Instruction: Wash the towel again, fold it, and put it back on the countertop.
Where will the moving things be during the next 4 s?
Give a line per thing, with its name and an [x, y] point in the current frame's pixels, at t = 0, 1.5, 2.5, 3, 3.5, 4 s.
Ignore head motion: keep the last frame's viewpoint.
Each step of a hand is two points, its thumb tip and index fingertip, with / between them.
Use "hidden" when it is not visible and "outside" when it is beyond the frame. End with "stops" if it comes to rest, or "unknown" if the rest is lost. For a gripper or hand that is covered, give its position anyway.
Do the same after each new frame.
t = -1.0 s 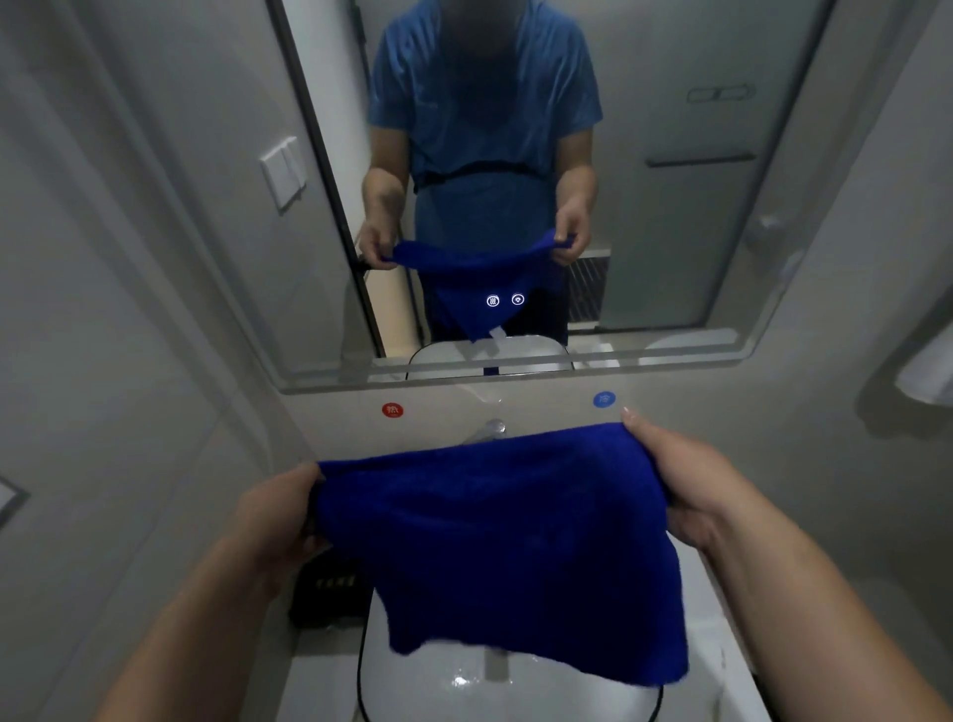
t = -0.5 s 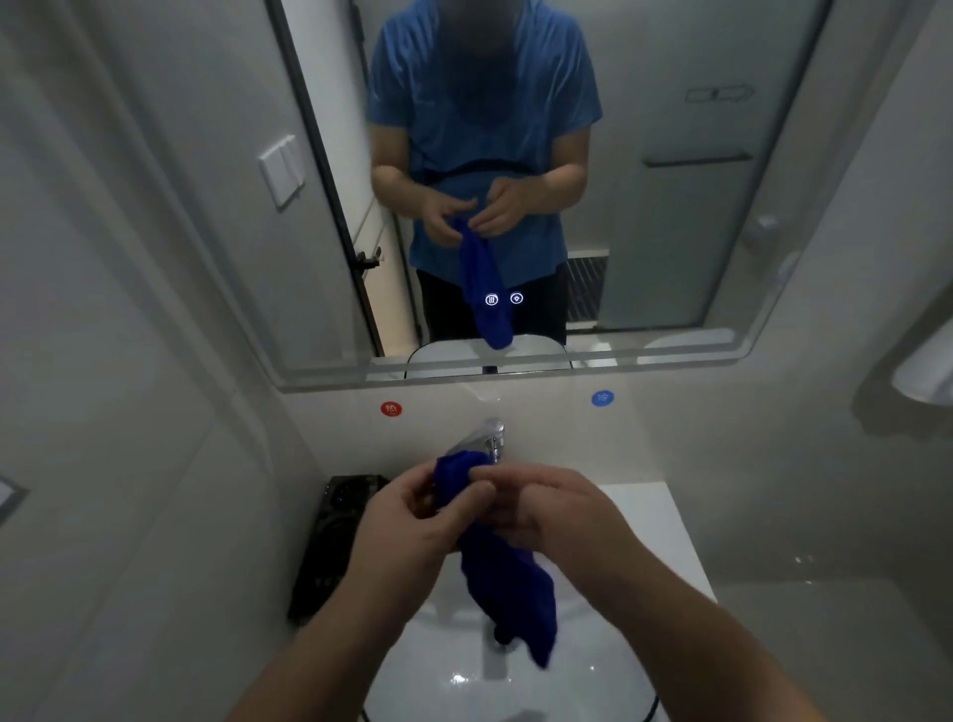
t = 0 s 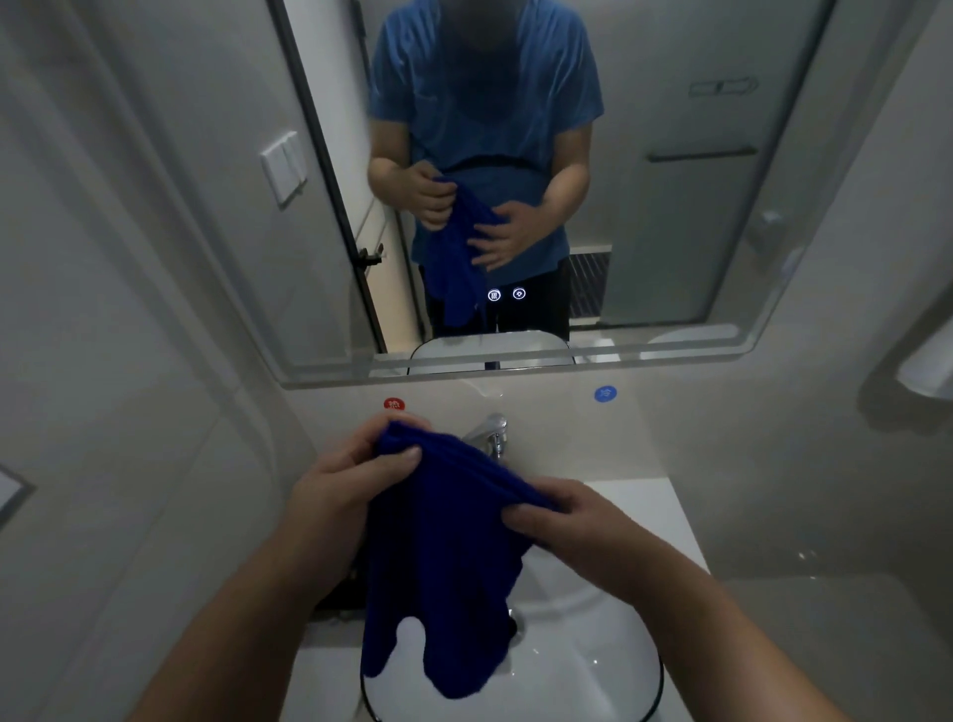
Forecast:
blue towel: [444, 548] [480, 484] [491, 525] [480, 514] [610, 509] [681, 456]
left hand: [416, 460]/[430, 443] [454, 396]/[470, 372] [445, 460]/[446, 459] [436, 441]/[459, 446] [572, 456]/[570, 479] [641, 428]/[647, 435]
right hand: [502, 510]/[488, 507] [502, 532]/[500, 495] [513, 448]/[514, 456] [535, 454]/[507, 474] [649, 484]/[636, 490] [709, 432]/[705, 437]

